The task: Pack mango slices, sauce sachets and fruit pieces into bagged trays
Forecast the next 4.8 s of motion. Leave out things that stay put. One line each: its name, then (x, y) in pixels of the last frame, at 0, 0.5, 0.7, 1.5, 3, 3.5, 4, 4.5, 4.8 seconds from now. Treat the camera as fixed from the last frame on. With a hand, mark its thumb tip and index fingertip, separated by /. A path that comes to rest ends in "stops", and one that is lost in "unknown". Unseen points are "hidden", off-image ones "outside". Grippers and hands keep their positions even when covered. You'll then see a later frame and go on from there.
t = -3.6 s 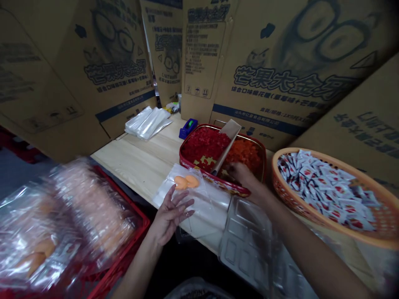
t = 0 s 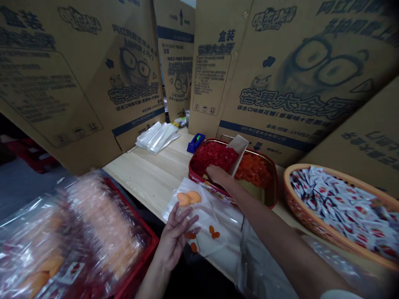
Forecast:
clear compartment tray: (196, 227) (205, 238) (219, 245) (311, 293) outside outside (241, 279) (229, 275) (224, 273)
white sauce sachet: hidden hidden hidden hidden (287, 276) (275, 279) (225, 259) (214, 259) (209, 258)
white sauce sachet: hidden hidden hidden hidden (321, 281) (306, 286) (253, 262) (239, 260) (234, 258)
orange fruit pieces: (214, 233) (218, 249) (240, 258) outside outside outside outside outside (245, 296)
orange fruit pieces: (192, 241) (202, 259) (213, 266) outside outside outside outside outside (212, 298)
red and orange fruit pieces: hidden hidden (229, 267) outside outside outside outside outside outside
left hand: (186, 220)/(179, 203) (198, 232)/(189, 210) (208, 240)/(198, 215) (294, 273)/(272, 234) outside/(268, 237) outside/(258, 238) (231, 276)/(215, 229) (219, 278)/(204, 228) (213, 272)/(200, 229)
right hand: (211, 174)/(208, 176) (226, 258)/(212, 255) (252, 255)/(235, 240) (331, 208)/(324, 209) (335, 274)/(323, 270) (322, 277)/(314, 261) (343, 290)/(317, 263) (268, 227)/(262, 220) (270, 228)/(263, 219)

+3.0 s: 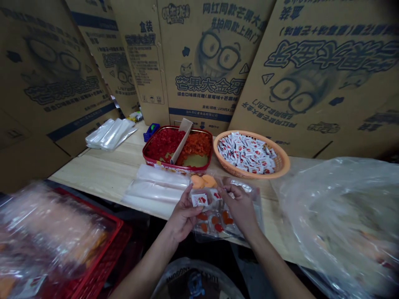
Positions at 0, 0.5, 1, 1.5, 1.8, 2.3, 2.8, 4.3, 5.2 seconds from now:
clear compartment tray: (211, 208) (205, 210) (175, 215) (167, 216) (164, 217) (163, 214) (160, 213) (219, 210) (206, 213)
clear plastic tray lid: (202, 207) (202, 207) (202, 207) (203, 207) (202, 207) (203, 206) (172, 211) (220, 210) (207, 213)
clear plastic bag: hidden hidden hidden hidden hidden hidden hidden (161, 193) (178, 203)
white sauce sachet: (199, 200) (193, 205) (164, 208) (156, 210) (153, 212) (152, 211) (151, 210) (212, 198) (198, 206)
white sauce sachet: (216, 195) (210, 202) (183, 202) (175, 205) (172, 205) (170, 205) (167, 204) (231, 206) (217, 209)
orange fruit pieces: (227, 218) (220, 223) (190, 222) (181, 223) (178, 224) (176, 222) (172, 220) (230, 229) (221, 243)
orange fruit pieces: (203, 222) (195, 228) (167, 231) (158, 234) (155, 234) (155, 232) (152, 229) (206, 217) (195, 236)
red and orange fruit pieces: (217, 224) (209, 230) (180, 230) (171, 232) (168, 233) (167, 230) (163, 228) (217, 226) (208, 241)
left hand: (203, 209)/(194, 184) (195, 213)/(187, 187) (165, 215)/(159, 192) (157, 218)/(151, 194) (154, 218)/(148, 196) (149, 214)/(147, 196) (144, 207)/(146, 196) (169, 186)/(170, 184) (177, 197)/(177, 189)
right hand: (220, 187)/(219, 190) (215, 193)/(216, 187) (241, 200)/(232, 192) (204, 181)/(202, 178) (205, 181)/(202, 177) (208, 170)/(209, 178) (162, 165)/(167, 174) (226, 199)/(227, 194) (213, 200)/(215, 191)

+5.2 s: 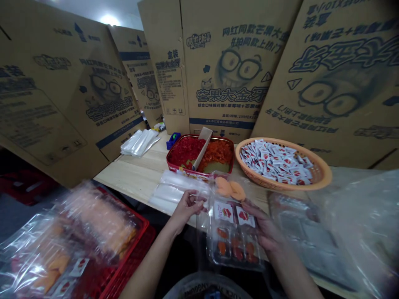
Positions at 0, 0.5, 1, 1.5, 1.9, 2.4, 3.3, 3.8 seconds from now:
clear compartment tray: (233, 220) (247, 198) (246, 160) (242, 169) (244, 173) (241, 175) (232, 187) (233, 187)
clear plastic tray lid: (233, 220) (247, 198) (246, 160) (242, 169) (244, 173) (241, 175) (232, 187) (233, 187)
clear plastic bag: (203, 208) (216, 216) (223, 218) (220, 220) (221, 227) (225, 219) (219, 232) (212, 235)
white sauce sachet: (224, 212) (242, 185) (242, 151) (235, 162) (240, 165) (236, 166) (228, 178) (227, 180)
white sauce sachet: (245, 217) (262, 199) (257, 167) (251, 177) (252, 179) (249, 181) (244, 194) (244, 193)
orange fruit pieces: (251, 252) (256, 226) (245, 210) (235, 194) (234, 195) (232, 196) (230, 211) (232, 212)
orange fruit pieces: (223, 242) (231, 202) (223, 160) hidden hidden hidden (214, 189) (215, 193)
red and orange fruit pieces: (237, 248) (242, 214) (230, 173) hidden hidden hidden (222, 200) (223, 203)
left hand: (201, 202)/(200, 195) (197, 202)/(196, 206) (206, 215)/(202, 205) (201, 211)/(198, 205) (198, 212)/(197, 212) (203, 216)/(198, 215) (197, 214)/(198, 218) (196, 214)/(197, 215)
right hand: (240, 207)/(241, 199) (259, 190)/(261, 185) (264, 159)/(263, 155) (258, 171)/(263, 165) (259, 174)/(263, 170) (255, 175)/(260, 172) (249, 185)/(253, 181) (248, 185)/(252, 182)

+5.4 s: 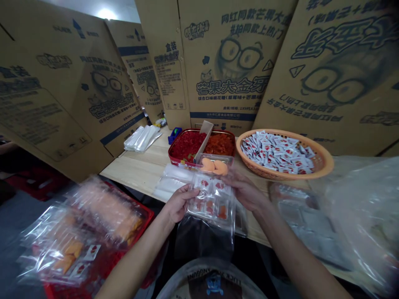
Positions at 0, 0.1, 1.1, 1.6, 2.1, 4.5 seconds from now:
clear compartment tray: (211, 189) (212, 188) (215, 209) (217, 223) (216, 227) hidden
clear plastic tray lid: (211, 189) (212, 188) (215, 209) (217, 223) (216, 227) hidden
clear plastic bag: (208, 220) (208, 221) (213, 223) (215, 223) (215, 225) hidden
white sauce sachet: (203, 183) (204, 182) (206, 201) (207, 216) (206, 219) hidden
white sauce sachet: (221, 187) (222, 186) (224, 205) (228, 221) (227, 224) hidden
orange fruit pieces: (223, 213) (223, 210) (227, 235) (231, 250) (231, 257) hidden
orange fruit pieces: hidden hidden (202, 227) (203, 243) (201, 249) hidden
red and orange fruit pieces: (210, 208) (211, 206) (215, 231) (217, 246) (215, 253) hidden
right hand: (223, 178)/(222, 166) (226, 170)/(226, 158) (223, 169)/(223, 171) (215, 179)/(216, 180) (214, 171)/(223, 178) (323, 192)/(315, 185)

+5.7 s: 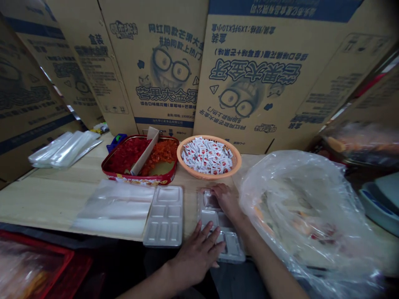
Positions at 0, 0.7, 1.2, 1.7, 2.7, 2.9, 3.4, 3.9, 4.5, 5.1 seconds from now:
clear compartment tray: (221, 224) (218, 222) (199, 215) (193, 219) (187, 210) (184, 210) (203, 219) (219, 228) (236, 238) (231, 244)
white sauce sachet: hidden hidden hidden (190, 188) (179, 205) (177, 207) (190, 211) (202, 219) (216, 228) (212, 233)
white sauce sachet: hidden hidden hidden hidden hidden hidden (213, 203) (223, 216) (241, 230) (239, 236)
orange mango slice: hidden hidden hidden hidden hidden hidden hidden (261, 207) (266, 197) (220, 203)
left hand: (213, 263)/(224, 244) (215, 253)/(209, 218) (192, 210)/(187, 203) (190, 209)/(185, 195) (176, 203)/(177, 192) (175, 204)/(175, 192) (188, 210)/(186, 196) (201, 218)/(196, 201) (216, 227)/(211, 210) (210, 231)/(209, 213)
right hand: (214, 193)/(210, 190) (220, 189)/(213, 183) (206, 171)/(206, 169) (193, 183)/(195, 186) (202, 163)/(201, 164) (209, 160)/(208, 164) (224, 202)/(219, 204) (265, 207)/(260, 207) (267, 200)/(272, 199) (226, 203)/(223, 205)

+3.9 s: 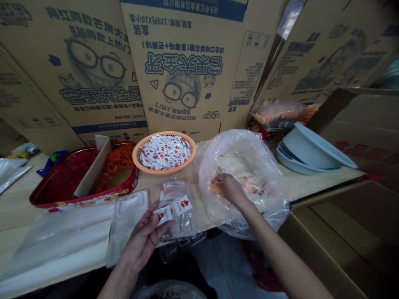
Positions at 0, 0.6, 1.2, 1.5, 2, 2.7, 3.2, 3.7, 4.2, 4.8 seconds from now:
clear compartment tray: (176, 218) (191, 221) (187, 227) (186, 227) (178, 225) (162, 231) (107, 245) (55, 262) (49, 250) (38, 248)
white sauce sachet: (163, 215) (176, 219) (172, 225) (171, 224) (163, 224) (145, 232) (86, 253) (31, 273) (26, 262) (16, 263)
white sauce sachet: (183, 204) (197, 211) (194, 218) (191, 217) (186, 215) (169, 221) (116, 231) (69, 241) (59, 233) (47, 231)
orange mango slice: (215, 184) (210, 176) (176, 195) (172, 198) (165, 199) (146, 204) (89, 222) (31, 245) (20, 241) (7, 244)
orange mango slice: hidden hidden hidden hidden (216, 177) (166, 193) (103, 213) (51, 231) (40, 227) (24, 231)
orange fruit pieces: hidden hidden hidden hidden hidden hidden hidden hidden (99, 179) (48, 245)
left hand: (160, 216)/(157, 200) (174, 218)/(172, 203) (168, 224)/(168, 207) (167, 223)/(166, 208) (160, 224)/(160, 209) (139, 232)/(142, 214) (76, 256)/(85, 235) (17, 279)/(28, 259) (12, 270)/(22, 253) (2, 268)/(13, 253)
right hand: (217, 184)/(215, 185) (210, 179)/(214, 176) (181, 193)/(179, 195) (180, 204)/(175, 206) (219, 173)/(216, 172) (170, 187)/(172, 182) (109, 203)/(108, 201) (94, 195)/(87, 194) (101, 183)/(103, 181) (45, 242)/(49, 240)

